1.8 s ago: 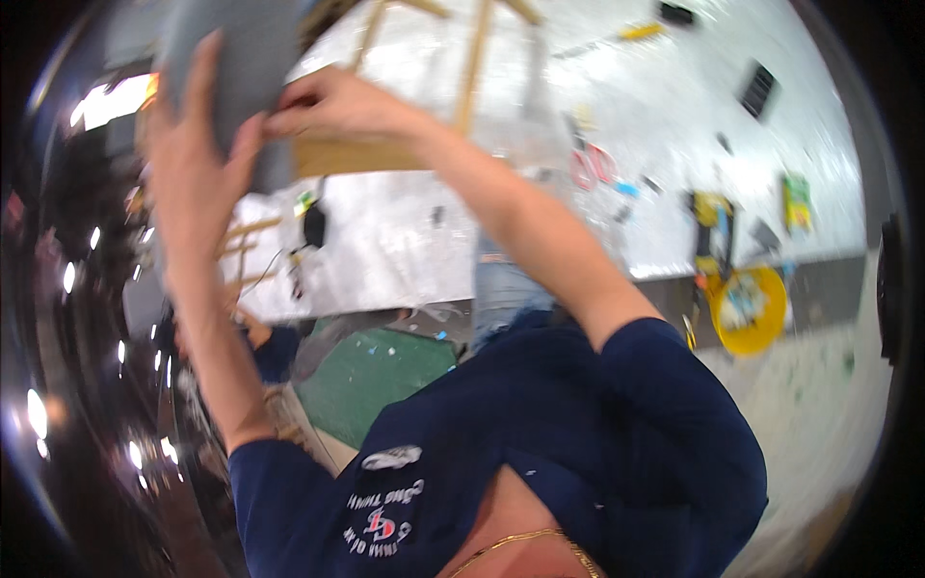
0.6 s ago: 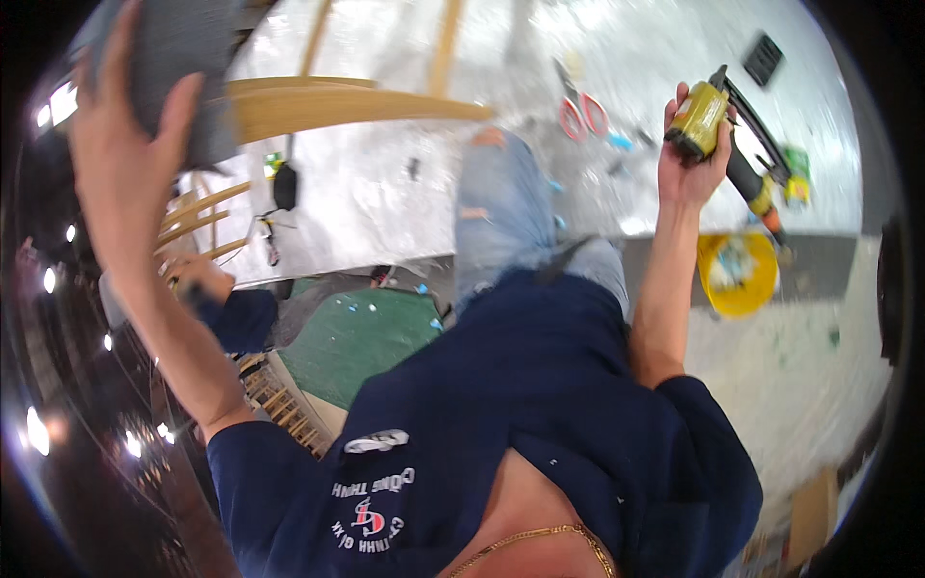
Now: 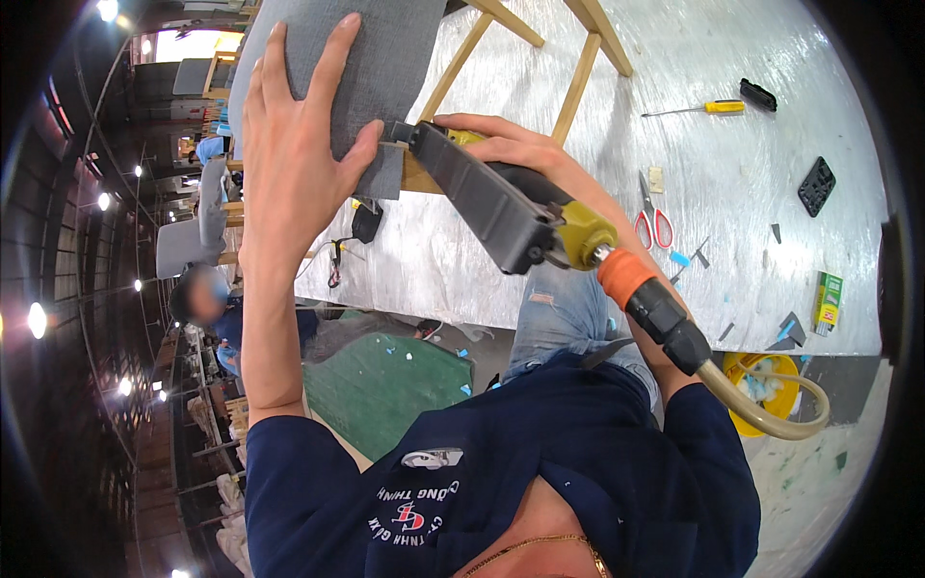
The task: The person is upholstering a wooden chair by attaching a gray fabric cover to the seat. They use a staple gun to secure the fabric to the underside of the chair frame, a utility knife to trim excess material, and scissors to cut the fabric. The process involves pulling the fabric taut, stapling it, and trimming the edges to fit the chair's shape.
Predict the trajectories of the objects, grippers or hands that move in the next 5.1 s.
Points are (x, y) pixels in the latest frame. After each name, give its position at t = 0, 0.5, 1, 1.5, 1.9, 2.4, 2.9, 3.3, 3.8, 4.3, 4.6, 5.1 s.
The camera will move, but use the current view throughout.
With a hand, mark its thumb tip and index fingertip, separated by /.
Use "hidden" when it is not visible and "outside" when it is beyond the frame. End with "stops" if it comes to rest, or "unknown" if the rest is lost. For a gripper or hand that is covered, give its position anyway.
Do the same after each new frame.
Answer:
wooden chair with gray fabric seat: (383, 79) (373, 75) (376, 83) (391, 78) (427, 33) (422, 14) (447, 14) (482, 47) (480, 46) (473, 45) (470, 45) (477, 21)
yellow and black pneumatic staple gun: (513, 202) (482, 167) (496, 146) (748, 295) (717, 309) stops
red and white handled scissors: (650, 217) (650, 217) (650, 217) (650, 217) (650, 217) (643, 225) (738, 248) (736, 289) (703, 223) (699, 208) (695, 192) (716, 235)
left hand: (366, 117)/(364, 22) (356, 116)/(351, 29) (332, 109)/(329, 44) (252, 134)/(291, 71) outside (483, 229)/(509, 227) (653, 70)/(651, 69) (660, 73)/(621, 26) (668, 75)/(633, 43) (668, 75)/(650, 59) (669, 80)/(649, 61) (653, 48)/(592, 20)
right hand: (488, 204)/(452, 163) (458, 183)/(423, 147) (481, 177)/(446, 125) (726, 289)/(731, 277) (710, 289)/(690, 309) (640, 227)/(657, 217) (727, 249)/(738, 221) (711, 269)/(714, 202) (662, 210)/(663, 150) (656, 194)/(665, 140) (656, 191)/(665, 148) (703, 221)/(713, 217)

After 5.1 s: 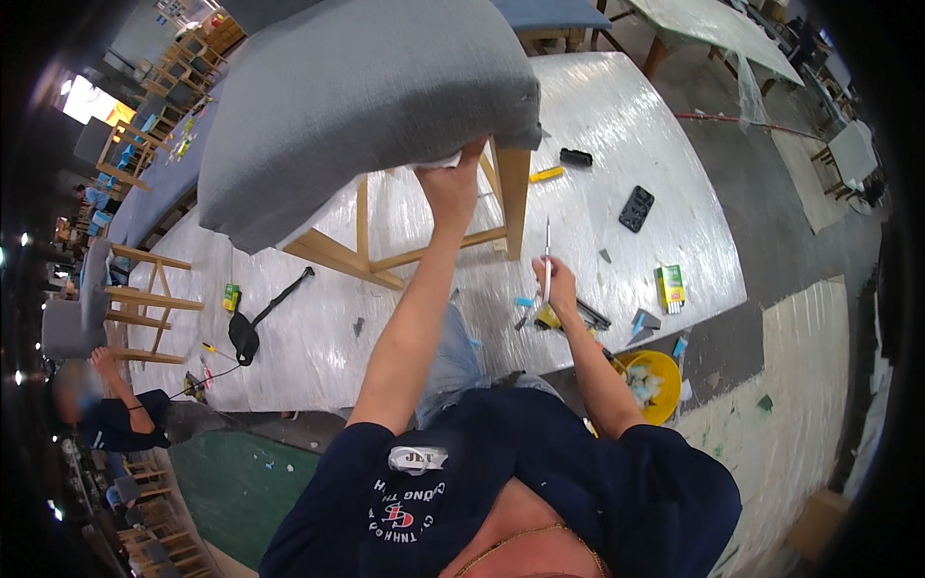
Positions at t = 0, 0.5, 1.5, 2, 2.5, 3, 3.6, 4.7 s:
wooden chair with gray fabric seat: (376, 123) (399, 132) (378, 147) (370, 67) (355, 62) (342, 48) (337, 34) (349, 91)
yellow and black pneumatic staple gun: (571, 316) (571, 316) (571, 316) (571, 316) (596, 295) (473, 51) (446, 61) (606, 306)
red and white handled scissors: (548, 269) (524, 279) stops
left hand: (480, 134)/(446, 122) (472, 159)/(482, 100) (470, 133)/(525, 65) (447, 36)/outside outside outside outside (349, 117)/(315, 57)
right hand: (535, 261)/(543, 259) (472, 237)/(458, 204) (457, 129)/(438, 117) (569, 339)/(560, 342) (601, 290)/(597, 294) (506, 116)/(524, 109) (419, 88)/(444, 74) (595, 302)/(600, 298)

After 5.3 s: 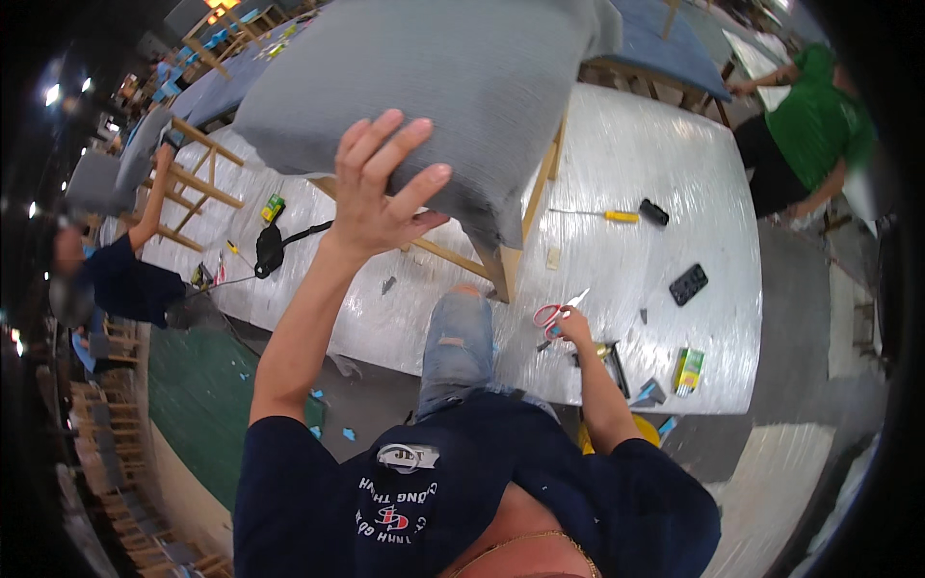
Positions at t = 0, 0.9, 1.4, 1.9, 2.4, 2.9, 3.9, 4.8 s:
wooden chair with gray fabric seat: (426, 116) (466, 172) (464, 167) (460, 164) (448, 160) (473, 162) (486, 144) (478, 151)
red and white handled scissors: (558, 314) (558, 353) (520, 333) (514, 323) (481, 393) (533, 382) (501, 324) (487, 319)
left hand: (457, 213)/(454, 171) (498, 239)/(514, 246) (508, 243)/(529, 241) (513, 242)/(531, 240) (482, 276)/(484, 257) (486, 194)/(495, 181) (486, 229)/(500, 222) (481, 228)/(498, 227)
right hand: (557, 317)/(561, 312) (612, 363)/(621, 303) (556, 329)/(584, 257) (558, 313)/(578, 254) (592, 372)/(580, 330) (508, 338)/(452, 326) (502, 309)/(445, 298) (509, 303)/(447, 305)

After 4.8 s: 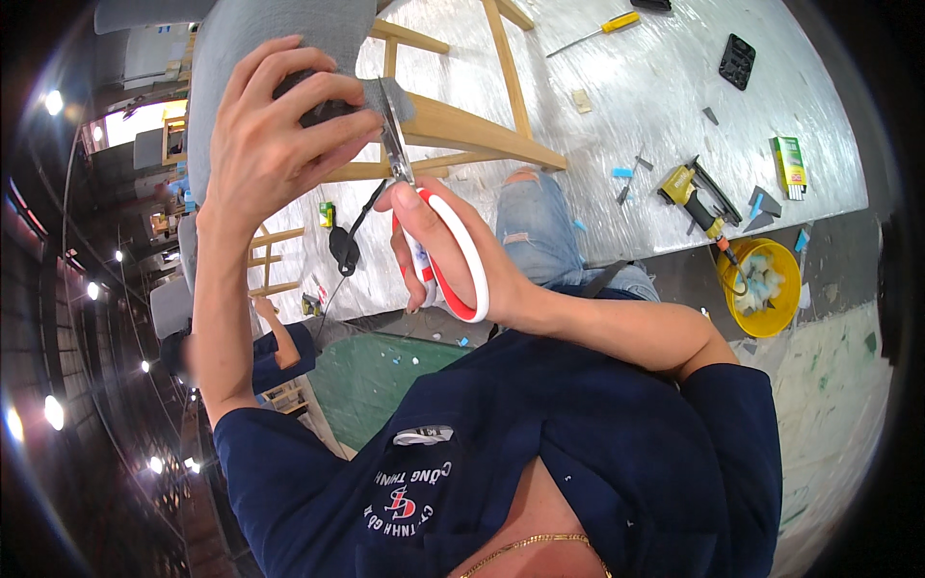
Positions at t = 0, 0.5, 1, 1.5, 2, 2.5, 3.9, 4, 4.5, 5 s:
wooden chair with gray fabric seat: (311, 79) (315, 74) (301, 79) (225, 88) (221, 89) (228, 99) (238, 117) stops
red and white handled scissors: (419, 210) (417, 194) (452, 185) (561, 171) (633, 119) (640, 129) stops
yellow-handled screwdriver: (604, 29) (604, 29) (604, 29) (604, 29) (604, 29) (604, 29) (331, 130) (326, 135) (330, 143) (327, 165)
left hand: (359, 132)/(362, 120) (357, 133)/(364, 119) (332, 100)/(361, 71) (327, 69)/(296, 48) (260, 113)/(245, 101) (162, 179)/(155, 165) (223, 168)/(156, 164) (225, 167)/(159, 160) (230, 168)/(162, 161) (225, 171)/(167, 164)
right hand: (407, 182)/(381, 219) (398, 178)/(394, 217) (424, 192)/(417, 196) (599, 148)/(607, 137) (660, 137)/(668, 118) (666, 97)/(669, 83) (392, 137)/(377, 112) (386, 142)/(371, 119) (381, 136)/(391, 125) (381, 171)/(385, 155)

